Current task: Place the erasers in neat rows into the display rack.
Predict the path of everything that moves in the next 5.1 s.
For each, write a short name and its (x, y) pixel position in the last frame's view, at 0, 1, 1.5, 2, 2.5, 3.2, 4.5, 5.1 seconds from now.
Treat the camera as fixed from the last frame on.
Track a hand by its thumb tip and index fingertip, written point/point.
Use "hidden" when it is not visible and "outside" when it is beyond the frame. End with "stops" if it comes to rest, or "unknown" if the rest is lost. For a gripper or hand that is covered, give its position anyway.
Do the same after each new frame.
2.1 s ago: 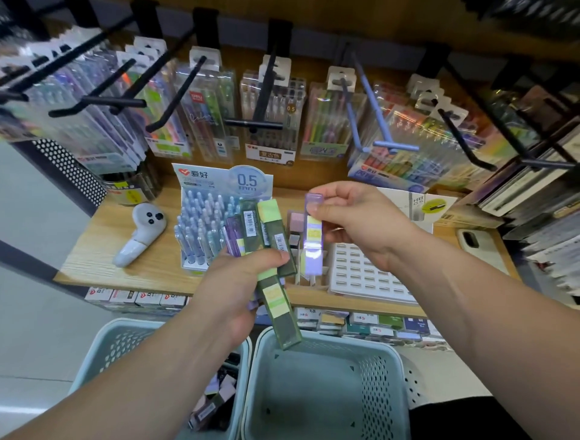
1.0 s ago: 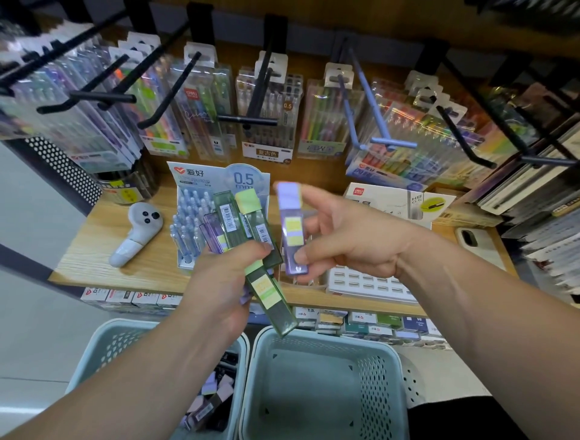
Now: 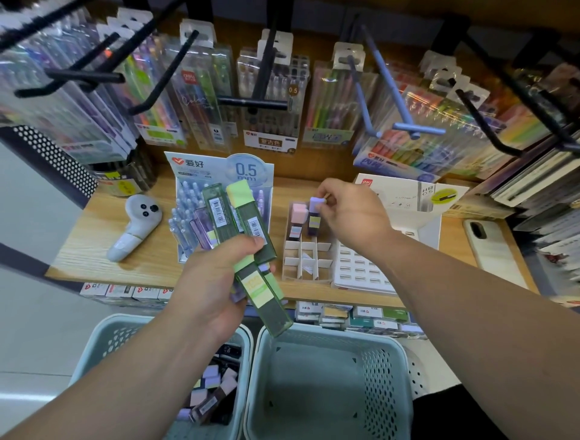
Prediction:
bunch of green and purple eraser cases: (241, 245) (263, 258) (258, 256) (257, 255) (255, 256) stops
purple-capped eraser case: (314, 218) (313, 225) (312, 230) stops
green-capped eraser case: (250, 221) (279, 234) (348, 196) (349, 224) (361, 205) (335, 217) (324, 224) (319, 230)
green-capped eraser case: (262, 295) (277, 315) (278, 308) stops
green-capped eraser case: (220, 218) (250, 225) (246, 225) stops
left hand: (262, 243)/(265, 237) (290, 259)/(286, 255) (284, 252)/(286, 254) stops
right hand: (320, 202)/(316, 199) (277, 188)/(280, 191) (347, 169)/(339, 166) (346, 213)/(348, 220) (361, 199)/(372, 198) (343, 204)/(341, 201) (332, 210)/(326, 205) (327, 213)/(325, 210)

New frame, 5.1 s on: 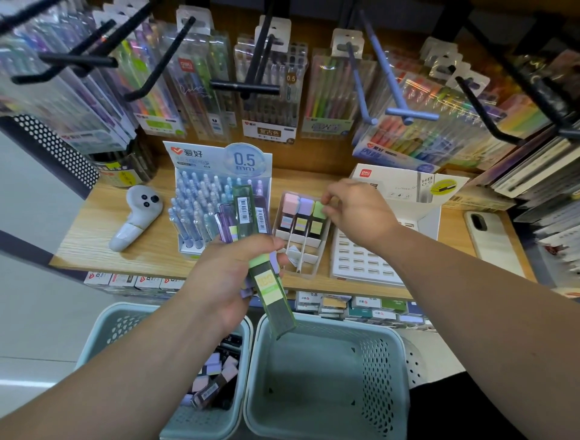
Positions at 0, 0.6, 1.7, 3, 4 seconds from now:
bunch of green and purple eraser cases: (254, 249) (226, 228) (232, 234) (244, 243) (248, 243)
green-capped eraser case: (271, 293) (257, 276) (330, 206) (315, 229) hidden
green-capped eraser case: (244, 218) (217, 207) (240, 221) (254, 232) (284, 231)
left hand: (279, 244)/(283, 245) (265, 217)/(263, 219) (257, 217)/(259, 224) (279, 235)/(273, 236) (276, 230)/(278, 233)
right hand: (326, 204)/(324, 200) (244, 289)/(252, 227) (333, 192)/(336, 186) (303, 197)/(311, 199) (289, 228)/(283, 214)

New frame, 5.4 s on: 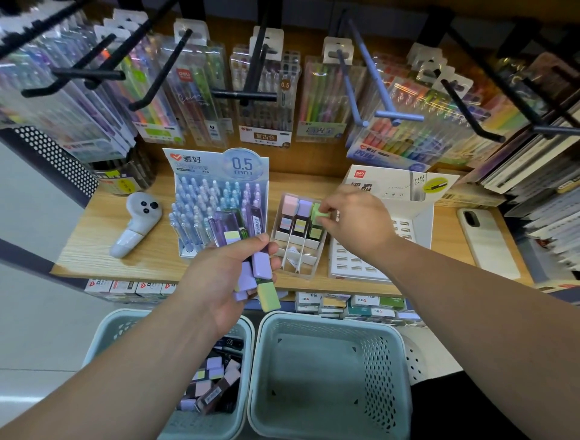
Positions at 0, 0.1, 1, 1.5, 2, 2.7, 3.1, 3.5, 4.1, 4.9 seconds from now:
bunch of green and purple eraser cases: (247, 251) (249, 251) (245, 251) (249, 254) (237, 254) (233, 255) (235, 255) (248, 254) (254, 248) (252, 251)
purple-capped eraser case: (258, 239) (260, 240) (293, 221) (302, 252) (306, 204) (304, 215) (301, 221) hidden hidden hidden
green-capped eraser case: hidden hidden (262, 267) (265, 272) (255, 270) (251, 275) (253, 275) (264, 273) (286, 241) (300, 242)
purple-capped eraser case: hidden hidden hidden hidden hidden hidden hidden (247, 249) (259, 245) (252, 247)
left hand: (267, 238)/(274, 242) (270, 239)/(275, 244) (274, 244)/(274, 242) (276, 235)/(277, 237) (263, 233)/(264, 235) (262, 235)/(262, 237) (263, 238)/(263, 238) (281, 240)/(280, 238) (300, 256)/(293, 236) (283, 232)/(289, 234)
right hand: (319, 215)/(322, 208) (312, 211)/(318, 204) (306, 209)/(308, 196) (307, 258)/(275, 220) (314, 191)/(308, 178) (305, 198)/(308, 194) (306, 202)/(310, 200) (252, 206)/(267, 216) (285, 200)/(293, 202) (309, 253)/(300, 232)

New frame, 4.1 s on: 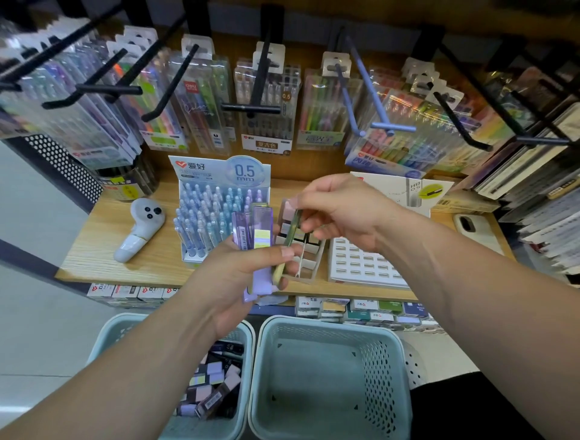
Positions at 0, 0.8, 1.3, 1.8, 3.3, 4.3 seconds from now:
bunch of green and purple eraser cases: (256, 251) (254, 254) (246, 260) (244, 259) (254, 253) (237, 254)
green-capped eraser case: (287, 245) (301, 246) (328, 211) (318, 229) (311, 243) (311, 243)
purple-capped eraser case: (262, 249) (254, 250) (249, 261) (247, 259) (275, 258) (297, 240)
green-capped eraser case: hidden hidden hidden hidden (262, 243) (243, 249)
left hand: (301, 258)/(294, 240) (284, 236)/(290, 238) (269, 232)/(272, 237) (266, 231)/(265, 237) (282, 249)/(291, 245) (253, 230)/(251, 234)
right hand: (286, 206)/(294, 207) (310, 256)/(301, 236) (321, 213)/(323, 182) (318, 217)/(322, 209) (273, 219)/(276, 215) (289, 245)/(273, 210)

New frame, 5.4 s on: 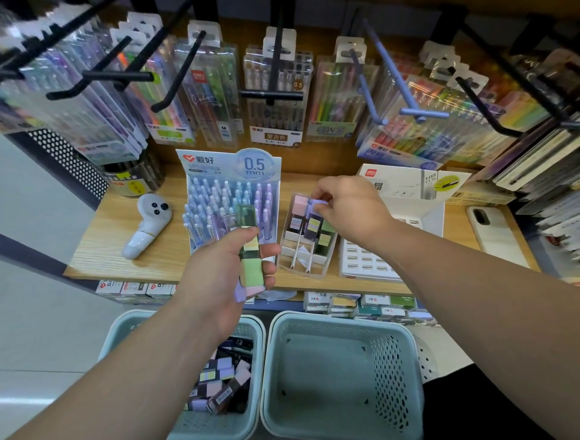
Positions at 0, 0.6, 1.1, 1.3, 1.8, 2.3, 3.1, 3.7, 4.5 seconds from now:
purple-capped eraser case: (314, 220) (312, 221) (310, 231) stops
green-capped eraser case: (250, 247) (249, 248) (248, 248) (250, 248) (249, 249) (250, 248) (291, 212) (315, 232) (329, 235)
left hand: (257, 227)/(260, 228) (256, 226)/(259, 228) (256, 227)/(259, 230) (258, 226)/(260, 229) (257, 228)/(259, 230) (260, 227)/(260, 230) (277, 239)/(282, 240) (277, 231)/(282, 239) (262, 238)/(274, 235)
right hand: (315, 203)/(314, 201) (313, 203)/(313, 201) (316, 215)/(313, 208) (315, 218)/(315, 195) (311, 224)/(308, 201) (326, 230)/(323, 203) (303, 196)/(307, 181) (310, 222)/(297, 201) (329, 225)/(333, 218)

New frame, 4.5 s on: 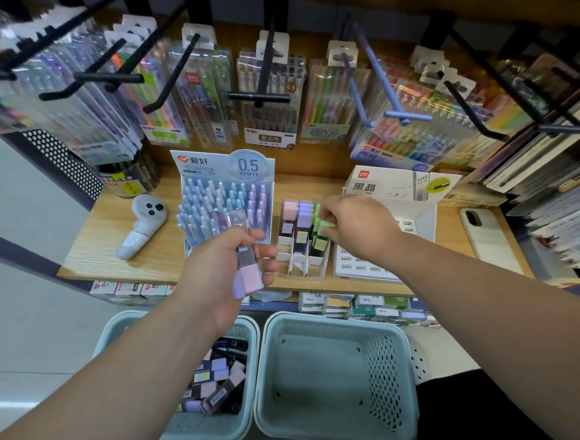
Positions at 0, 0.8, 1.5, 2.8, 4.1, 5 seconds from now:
pink-capped eraser case: (246, 251) (279, 245) (286, 223) (286, 227) (284, 232) (284, 232)
purple-capped eraser case: hidden (248, 256) (238, 254) (239, 260) (293, 209) (297, 231)
left hand: (255, 239)/(267, 235) (287, 241)/(288, 240) (274, 223)/(280, 236) (244, 243)/(255, 244) (198, 200)/(179, 181) (210, 212)/(180, 185)
right hand: (322, 225)/(326, 219) (286, 214)/(289, 209) (288, 232)/(279, 220) (276, 200)/(285, 207) (297, 204)/(279, 170) (287, 218)/(292, 215)

